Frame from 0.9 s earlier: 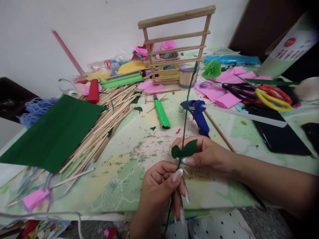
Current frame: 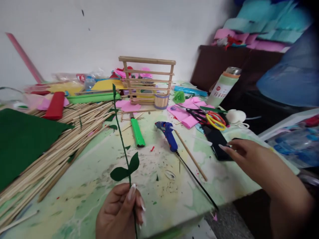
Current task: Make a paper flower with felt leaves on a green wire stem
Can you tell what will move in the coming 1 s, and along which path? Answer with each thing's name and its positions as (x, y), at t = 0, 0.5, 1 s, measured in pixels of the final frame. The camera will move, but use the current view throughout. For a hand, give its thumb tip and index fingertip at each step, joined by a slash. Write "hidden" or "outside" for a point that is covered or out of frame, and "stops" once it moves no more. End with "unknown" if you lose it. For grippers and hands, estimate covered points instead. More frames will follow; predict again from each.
green wire stem with two felt leaves: (129, 169) (134, 168) (136, 166)
right hand: (221, 147)/(226, 151) (205, 137)/(220, 139) (205, 139)/(220, 141)

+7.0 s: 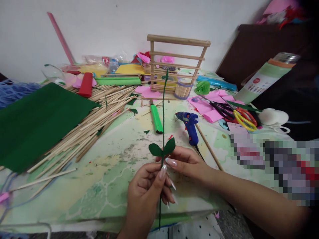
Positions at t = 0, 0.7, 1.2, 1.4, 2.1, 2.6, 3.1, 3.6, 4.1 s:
green wire stem with two felt leaves: (163, 151) (168, 151) (170, 152) (169, 152) (170, 152) (168, 152) (171, 151) (173, 151) (175, 152)
left hand: (166, 168)/(164, 170) (169, 167)/(166, 172) (169, 170)/(166, 174) (169, 171)/(165, 174) (168, 169)/(166, 173) (170, 169)/(168, 173) (171, 168)/(169, 172) (171, 170)/(170, 173) (175, 171)/(171, 175)
right hand: (168, 162)/(161, 160) (172, 160)/(165, 157) (170, 161)/(168, 157) (170, 165)/(166, 158) (170, 164)/(167, 155) (171, 159)/(165, 157) (171, 151)/(170, 161) (169, 153)/(169, 161) (169, 157)/(172, 162)

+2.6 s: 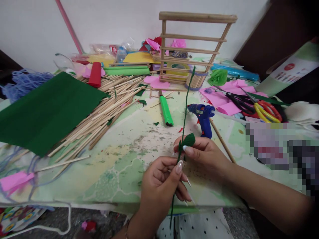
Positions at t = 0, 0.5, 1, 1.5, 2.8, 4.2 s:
green wire stem with two felt leaves: (181, 145) (184, 145) (186, 145) (188, 146) (176, 144) (171, 143)
left hand: (183, 163)/(180, 167) (184, 162)/(181, 166) (185, 164)/(182, 167) (188, 166)/(183, 169) (178, 160)/(177, 164) (173, 157)/(172, 159)
right hand: (185, 153)/(178, 150) (185, 144)/(182, 155) (183, 147)/(182, 154) (183, 150)/(186, 156) (201, 146)/(194, 138) (192, 160)/(192, 166)

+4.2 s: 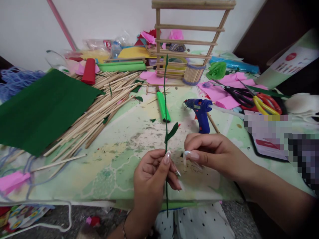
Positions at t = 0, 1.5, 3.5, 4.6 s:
green wire stem with two felt leaves: (166, 139) (169, 138) (157, 137) (152, 142)
left hand: (169, 153)/(168, 155) (171, 154)/(169, 156) (152, 151)/(155, 150) (170, 195)/(179, 199)
right hand: (187, 155)/(187, 161) (220, 145)/(220, 155) unknown

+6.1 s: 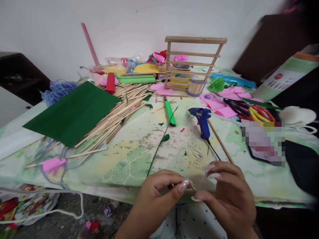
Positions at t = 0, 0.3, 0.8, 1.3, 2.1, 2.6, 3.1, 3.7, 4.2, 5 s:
left hand: (188, 184)/(192, 190) (199, 211)/(200, 210) (193, 197)/(191, 217) (200, 196)/(202, 199) (182, 180)/(185, 194) (198, 187)/(203, 199) (202, 177)/(203, 194) (177, 162)/(176, 180) (171, 165)/(173, 174) (164, 159)/(165, 168)
right hand: (197, 190)/(215, 177) (194, 203)/(206, 175) (212, 214)/(218, 182) (212, 172)/(210, 182) (209, 182)/(203, 186) (205, 170)/(203, 180) (202, 171)/(198, 182) (214, 175)/(180, 175) (219, 180)/(171, 169) (215, 178)/(166, 163)

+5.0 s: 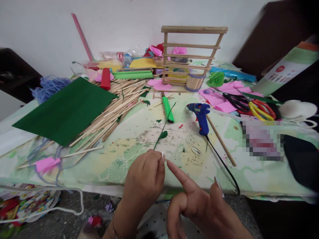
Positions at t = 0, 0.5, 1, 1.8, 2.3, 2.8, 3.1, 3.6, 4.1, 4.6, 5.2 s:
green wire stem with two felt leaves: (159, 137) (159, 137) (159, 137) (157, 131) (166, 145) (168, 153) (166, 158) (169, 146) (174, 145) (172, 138) (175, 137)
small green felt leaf: (147, 102) (147, 102) (147, 102) (147, 102) (147, 102) (147, 102) (147, 102) (147, 102) (152, 102) (158, 102) (164, 115)
left hand: (161, 156)/(162, 166) (137, 139)/(138, 143) (87, 164)/(82, 156) (158, 136)/(157, 136) (177, 148)/(169, 152) (178, 155)/(169, 163) (171, 176)/(171, 149) (149, 93)/(148, 92) (153, 99)/(152, 95) (158, 95)/(159, 103) (167, 112)/(165, 115)
right hand: (213, 175)/(163, 161) (219, 158)/(180, 150) (251, 149)/(202, 137) (207, 154)/(209, 145) (186, 149)/(180, 135) (172, 128)/(165, 130) (165, 129)/(164, 139) (158, 117)/(159, 128) (167, 119)/(165, 133) (174, 113)/(168, 124) (172, 116)/(172, 123)

